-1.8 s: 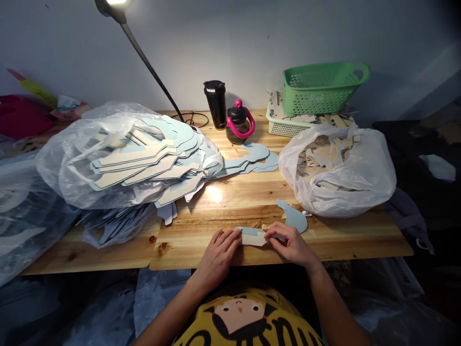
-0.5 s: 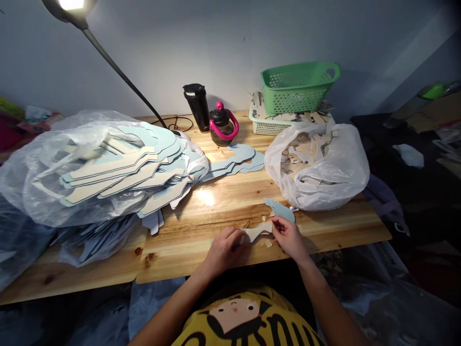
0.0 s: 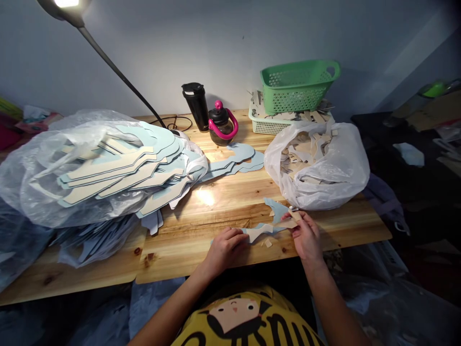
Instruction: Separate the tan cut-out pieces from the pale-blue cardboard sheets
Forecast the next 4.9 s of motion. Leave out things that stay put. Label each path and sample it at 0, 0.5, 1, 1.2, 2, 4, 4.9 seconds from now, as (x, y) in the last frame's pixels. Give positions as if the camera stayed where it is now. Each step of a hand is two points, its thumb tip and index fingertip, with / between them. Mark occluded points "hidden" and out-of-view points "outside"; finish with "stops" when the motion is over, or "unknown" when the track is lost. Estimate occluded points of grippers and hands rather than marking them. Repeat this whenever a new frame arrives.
pale-blue cardboard sheet: (269, 229) (269, 229) (269, 229) (268, 229) (268, 228) (136, 159) (136, 159)
tan cut-out piece: (251, 235) (251, 234) (251, 236) (251, 235) (252, 233) (129, 176) (129, 176)
crumpled tan backing paper: (290, 221) (292, 226) (280, 229) (279, 229) (281, 229) hidden hidden
right hand: (294, 217)/(292, 215) (281, 224)/(280, 224) (269, 226)/(273, 230) (269, 226)/(272, 229) (271, 227)/(279, 228) (285, 217)/(284, 212) (297, 163)/(293, 159)

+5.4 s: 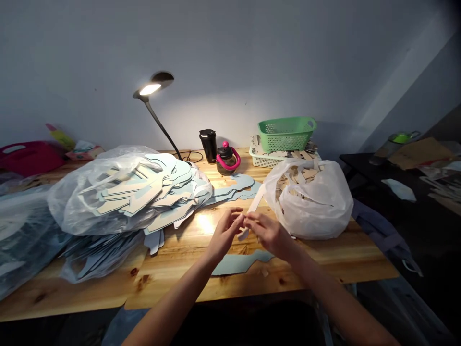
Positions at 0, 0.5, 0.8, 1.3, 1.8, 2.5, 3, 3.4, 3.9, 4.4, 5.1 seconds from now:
tan cut-out piece: (254, 205) (245, 230) (241, 237) (245, 252) (244, 257) (241, 253) (241, 246) (235, 266) stops
crumpled tan backing paper: hidden hidden hidden hidden hidden (280, 247) (273, 248) (265, 257) (261, 256) stops
left hand: (243, 214)/(243, 210) (235, 231)/(239, 229) (232, 238)/(239, 232) (242, 256)/(254, 241) (238, 257)/(245, 249) (216, 260)/(217, 260) (215, 265)/(213, 258) (211, 273)/(208, 257) (211, 275)/(207, 259) (210, 274)/(208, 264) (211, 276)/(213, 271)
right hand: (258, 227)/(243, 219) (254, 232)/(254, 229) (248, 242)/(250, 249) (246, 247)/(251, 257) (246, 252)/(247, 264) (278, 239)/(281, 243) (260, 248)/(262, 253) (253, 261)/(260, 266) (248, 259)/(258, 264) stops

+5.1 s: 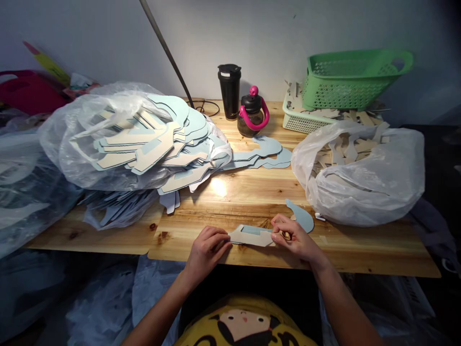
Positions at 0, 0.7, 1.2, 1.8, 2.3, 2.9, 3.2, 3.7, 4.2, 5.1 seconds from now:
pale-blue cardboard sheet: (277, 234) (280, 233) (284, 230) (287, 232) (285, 232) (283, 231) stops
tan cut-out piece: (254, 238) (258, 238) (268, 235) (268, 235) (268, 234) (266, 234) (269, 234) (240, 233) stops
crumpled tan backing paper: (286, 235) (283, 237) (296, 238) (342, 236) (301, 233) (296, 233) (301, 232) (301, 235) (299, 236) (294, 239)
left hand: (228, 244)/(230, 240) (241, 245)/(247, 240) (258, 243)/(260, 233) (261, 242)/(261, 231) (261, 243)/(261, 231) (260, 241)/(259, 234) (260, 243)/(265, 237) (275, 237)/(275, 238) (281, 237)/(275, 236) (275, 231)/(274, 235)
right hand: (271, 236)/(278, 243) (274, 234)/(277, 237) (279, 240)/(287, 243) (329, 222)/(329, 226) (287, 229)/(290, 235) (288, 232)/(289, 233) (291, 228)/(294, 229) (289, 232)/(289, 234) (284, 232)/(281, 238) (284, 234)/(281, 232)

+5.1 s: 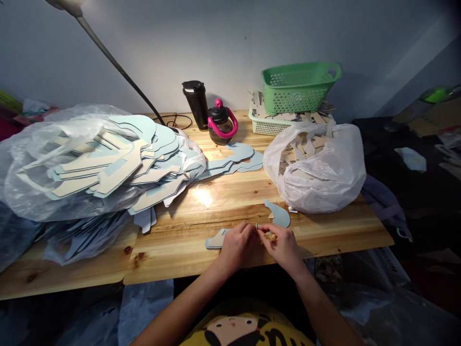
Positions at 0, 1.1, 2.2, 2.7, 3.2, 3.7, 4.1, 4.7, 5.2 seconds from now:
pale-blue cardboard sheet: (264, 228) (264, 228) (264, 229) (264, 229) (264, 229) (264, 232) (269, 231) (262, 237) (116, 148)
tan cut-out piece: (219, 238) (220, 239) (219, 240) (218, 240) (219, 241) (219, 240) (221, 239) (214, 253) (179, 223)
crumpled tan backing paper: (270, 235) (268, 236) (270, 239) (269, 245) (269, 239) (285, 230) (287, 238) (272, 240) (305, 221)
left hand: (253, 232)/(253, 235) (255, 234)/(257, 237) (257, 234)/(258, 236) (255, 236)/(255, 240) (257, 235)/(256, 238) (250, 235)/(249, 238) (254, 236)/(259, 236) (248, 245)/(249, 238) (141, 172)/(127, 165)
right hand: (261, 232)/(259, 231) (266, 235)/(262, 235) (263, 233)/(259, 235) (264, 237)/(257, 238) (262, 235)/(258, 236) (276, 224)/(278, 231) (275, 232)/(270, 228) (269, 233)/(262, 227) (294, 214)/(292, 207)

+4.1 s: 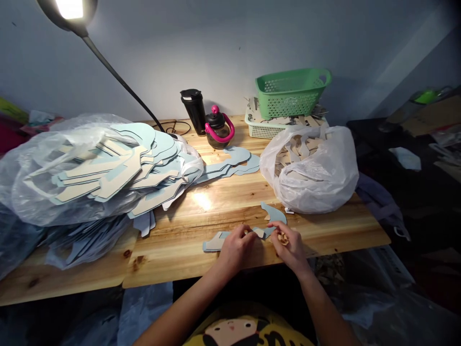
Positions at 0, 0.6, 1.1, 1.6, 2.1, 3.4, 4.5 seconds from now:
pale-blue cardboard sheet: (265, 232) (258, 237) (136, 155) (148, 162) stops
tan cut-out piece: (218, 241) (211, 254) (176, 225) (129, 186) stops
stack of pale-blue cardboard sheets: (228, 167) (228, 167) (228, 167) (228, 165) (240, 213) (240, 221) (240, 221)
tan cut-out piece: hidden hidden hidden hidden (313, 156) (251, 237) (231, 255)
crumpled tan backing paper: (283, 239) (270, 241) (300, 221) (312, 194) (324, 166) (270, 247) (258, 245)
left hand: (251, 237)/(256, 237) (246, 247)/(246, 240) (140, 177)/(127, 171) (225, 177)/(217, 165) (231, 232)/(228, 213) (241, 247)/(254, 235) (235, 245)/(236, 245)
right hand: (272, 233)/(267, 229) (266, 234)/(260, 228) (289, 215)/(287, 208) (283, 165)/(283, 160) (309, 160)/(311, 150) (248, 242)/(254, 250) (239, 239)/(242, 250)

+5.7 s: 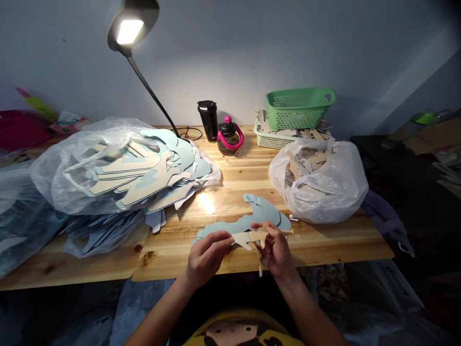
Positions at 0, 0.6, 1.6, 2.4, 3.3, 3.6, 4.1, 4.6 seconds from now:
stack of pale-blue cardboard sheets: (246, 222) (246, 222) (249, 227) (246, 228) (240, 229) (246, 225) stops
tan cut-out piece: (249, 237) (240, 232) (268, 205) (247, 235) (237, 260) (244, 253) (239, 258) (239, 259)
crumpled tan backing paper: (265, 248) (279, 247) (303, 225) (287, 241) (275, 249) (282, 248) (275, 255) (275, 253)
left hand: (225, 245)/(234, 242) (217, 236)/(219, 231) (221, 247)/(221, 225) (225, 274)/(226, 241) (204, 263)/(209, 256) (210, 244)/(213, 239) (212, 268)/(209, 256) (213, 268)/(209, 256)
right hand: (265, 227)/(265, 236) (266, 243)/(263, 240) (284, 218)/(283, 217) (270, 237)/(272, 244) (259, 252)/(264, 262) (265, 248)/(271, 257) (257, 255)/(263, 263) (258, 253)/(264, 263)

